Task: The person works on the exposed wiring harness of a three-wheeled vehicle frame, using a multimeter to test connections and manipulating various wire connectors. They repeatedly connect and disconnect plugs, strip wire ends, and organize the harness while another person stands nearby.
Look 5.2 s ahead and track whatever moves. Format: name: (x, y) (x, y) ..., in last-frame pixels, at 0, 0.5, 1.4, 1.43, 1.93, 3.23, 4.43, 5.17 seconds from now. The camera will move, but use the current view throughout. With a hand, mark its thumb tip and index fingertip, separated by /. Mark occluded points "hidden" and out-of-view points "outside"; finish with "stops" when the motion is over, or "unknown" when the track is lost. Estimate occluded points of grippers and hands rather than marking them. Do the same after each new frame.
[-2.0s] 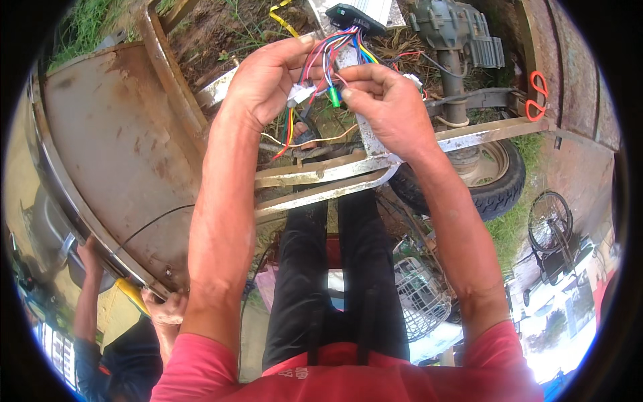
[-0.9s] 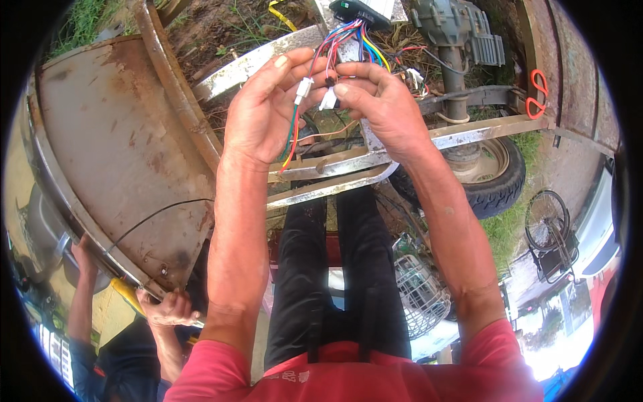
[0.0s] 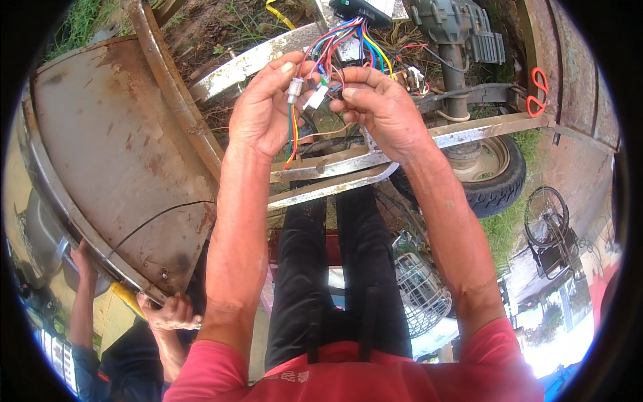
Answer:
multicolored wiring harness with controller box: (335, 50) (335, 51) (354, 44) (354, 43) (356, 43) (345, 45) stops
left hand: (286, 65)/(298, 56) (294, 67)/(303, 58) (324, 68)/(329, 63) (331, 72)/(334, 67) (336, 47)/(327, 45) (323, 44)/(320, 40) (324, 45)/(322, 38) (327, 45)/(325, 38)
right hand: (346, 89)/(339, 77) (351, 87)/(336, 73) (341, 104)/(342, 93) (340, 102)/(341, 91) (340, 105)/(333, 88) (350, 37)/(344, 25) stops

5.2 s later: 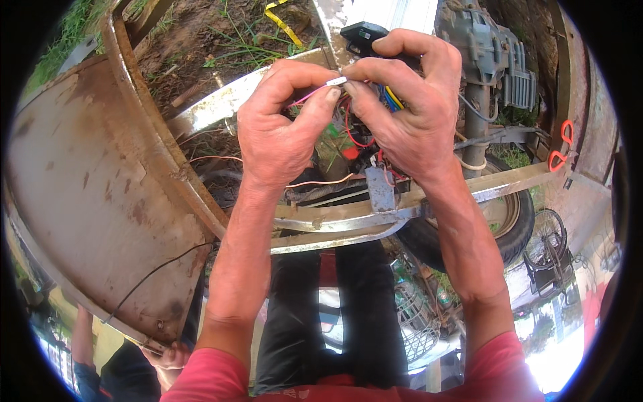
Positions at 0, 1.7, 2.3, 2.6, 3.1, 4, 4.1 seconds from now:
multicolored wiring harness with controller box: (356, 100) (356, 97) (361, 91) (367, 93) (357, 89) stops
left hand: (333, 94)/(332, 82) (332, 93)/(332, 79) (316, 81)/(315, 78) (318, 91)/(321, 90) (309, 87)/(321, 93) (303, 96)/(316, 100) (297, 93)/(312, 98)
right hand: (360, 85)/(361, 72) (361, 86)/(359, 71) (405, 122)/(411, 98) (407, 136)/(417, 109) (360, 124)/(358, 100) (350, 147)/(355, 133) (356, 144)/(362, 132)

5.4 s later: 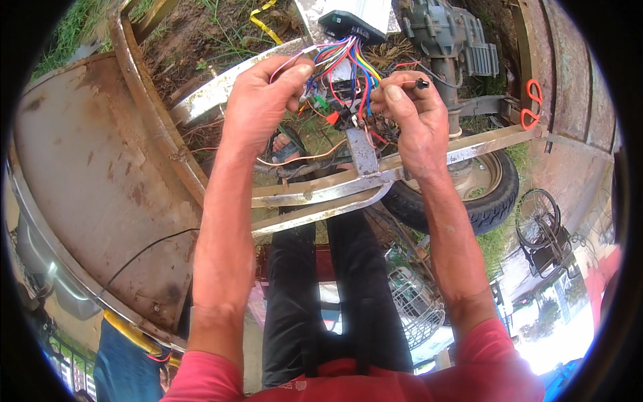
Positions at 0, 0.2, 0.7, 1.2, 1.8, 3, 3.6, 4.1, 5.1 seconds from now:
multicolored wiring harness with controller box: (342, 66) (345, 66) (344, 68) (338, 68) (328, 66) (343, 69) (337, 68) (363, 79) (332, 112)
left hand: (308, 67)/(310, 68) (325, 75)/(316, 66) (318, 63)/(317, 66) (311, 46)/(310, 50) (319, 48)/(315, 51) (301, 31)/(317, 42) (390, 103)/(381, 91) (351, 93)/(341, 74) (314, 106)/(333, 99)
right hand: (390, 87)/(383, 84) (382, 87)/(377, 87) (402, 73)/(392, 75) (402, 77)/(387, 79) (347, 75)/(347, 59) (383, 73)/(372, 62) (365, 54)/(368, 73) (401, 54)/(389, 65) (367, 113)/(369, 105)

